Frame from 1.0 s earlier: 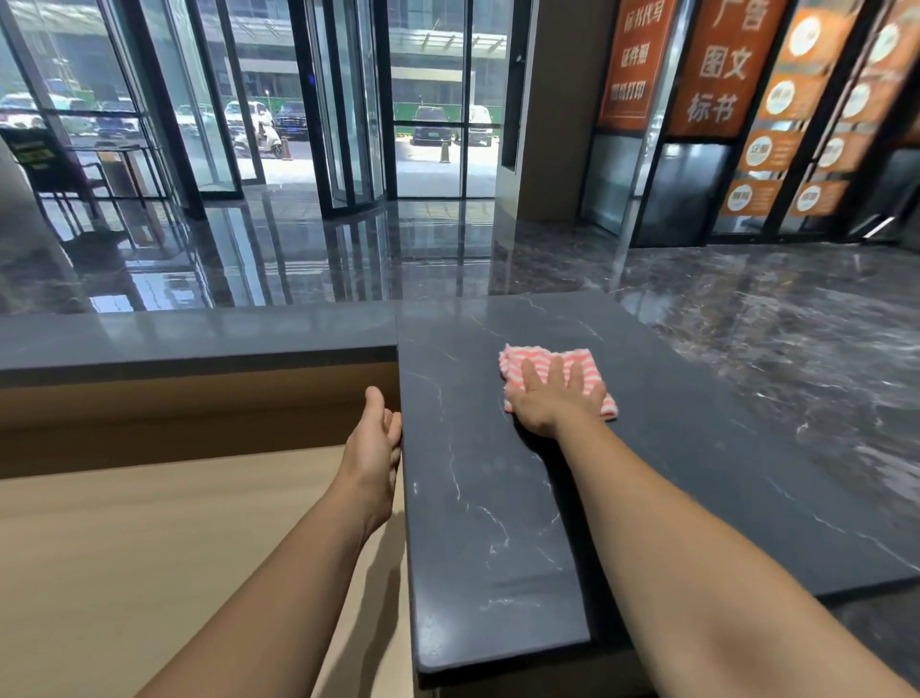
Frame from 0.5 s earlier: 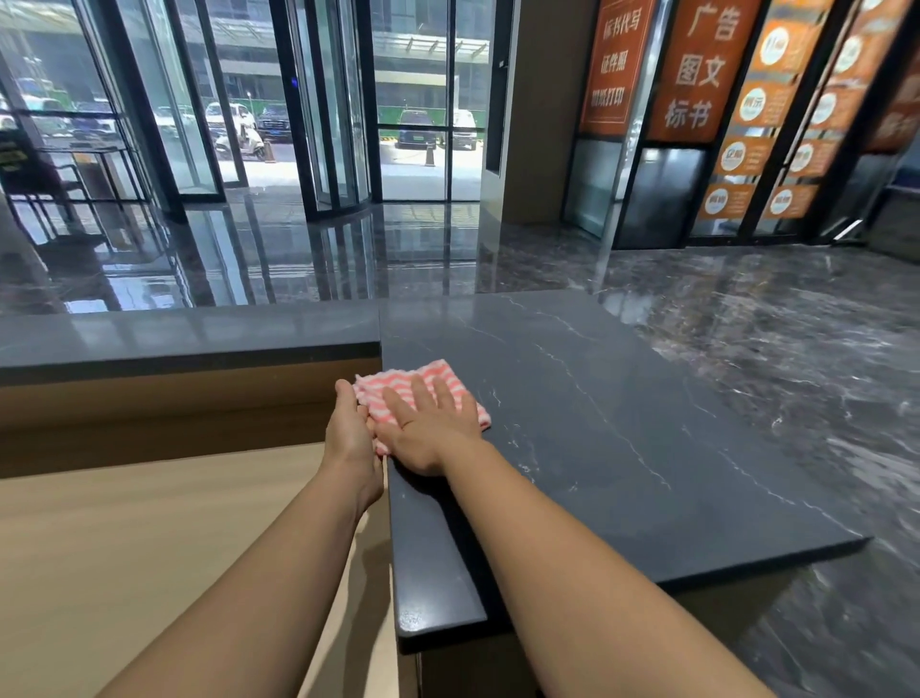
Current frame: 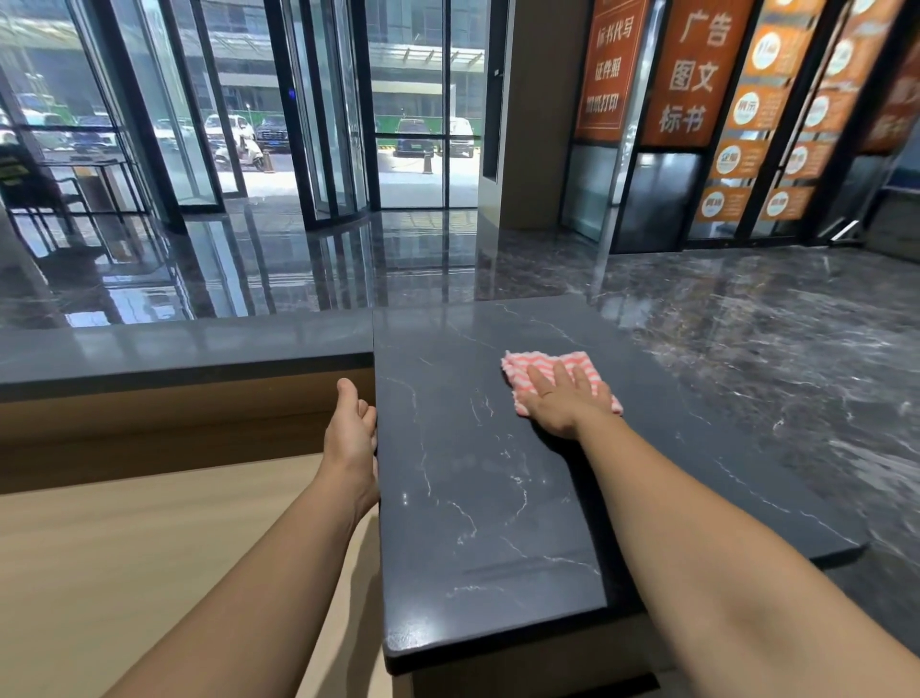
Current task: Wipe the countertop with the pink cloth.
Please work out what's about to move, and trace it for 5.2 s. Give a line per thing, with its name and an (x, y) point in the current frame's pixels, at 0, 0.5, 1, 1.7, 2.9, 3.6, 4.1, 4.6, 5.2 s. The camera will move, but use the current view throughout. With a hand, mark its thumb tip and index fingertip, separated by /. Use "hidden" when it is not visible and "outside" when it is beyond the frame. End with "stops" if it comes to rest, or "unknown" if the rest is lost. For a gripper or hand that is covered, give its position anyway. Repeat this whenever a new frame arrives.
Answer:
pink and white striped cloth: (558, 379) (451, 415) (489, 425) (514, 472) (453, 538) (748, 510) (546, 572) (401, 495) (389, 382)
left hand: (349, 380)/(364, 399) (329, 411)/(362, 430) (337, 425)/(366, 450) (336, 483)/(371, 501) (324, 534)/(380, 535) (373, 539)/(415, 558) (338, 548)/(361, 552) (338, 456)/(340, 453) (340, 351)/(357, 367)
right hand: (523, 391)/(532, 364) (406, 436)/(424, 394) (457, 447)/(459, 410) (464, 504)/(476, 446) (395, 591)/(412, 503) (708, 530)/(692, 485) (483, 602)/(514, 519) (359, 504)/(339, 474) (353, 388)/(357, 373)

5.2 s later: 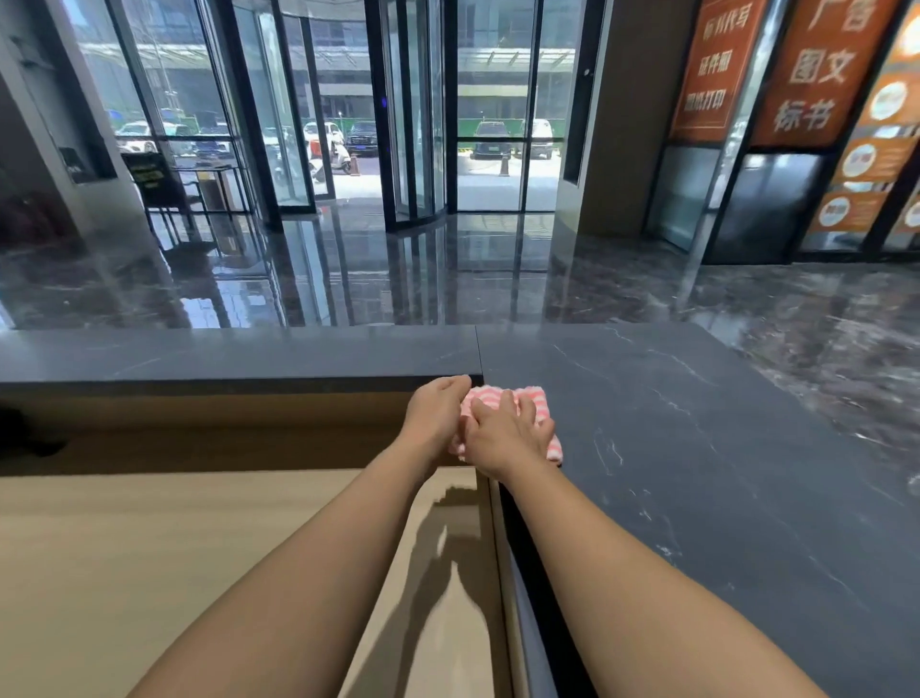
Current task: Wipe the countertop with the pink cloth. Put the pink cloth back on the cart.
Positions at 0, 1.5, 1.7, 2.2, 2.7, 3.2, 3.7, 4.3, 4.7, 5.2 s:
pink and white striped cloth: (509, 416) outside outside outside outside outside outside hidden hidden hidden
left hand: (464, 381)/(479, 399) (535, 638)/(526, 654) outside/(632, 694) outside outside outside outside unknown
right hand: (470, 418)/(470, 400) (565, 696)/(536, 645) outside/(601, 665) outside/(765, 658) outside outside unknown

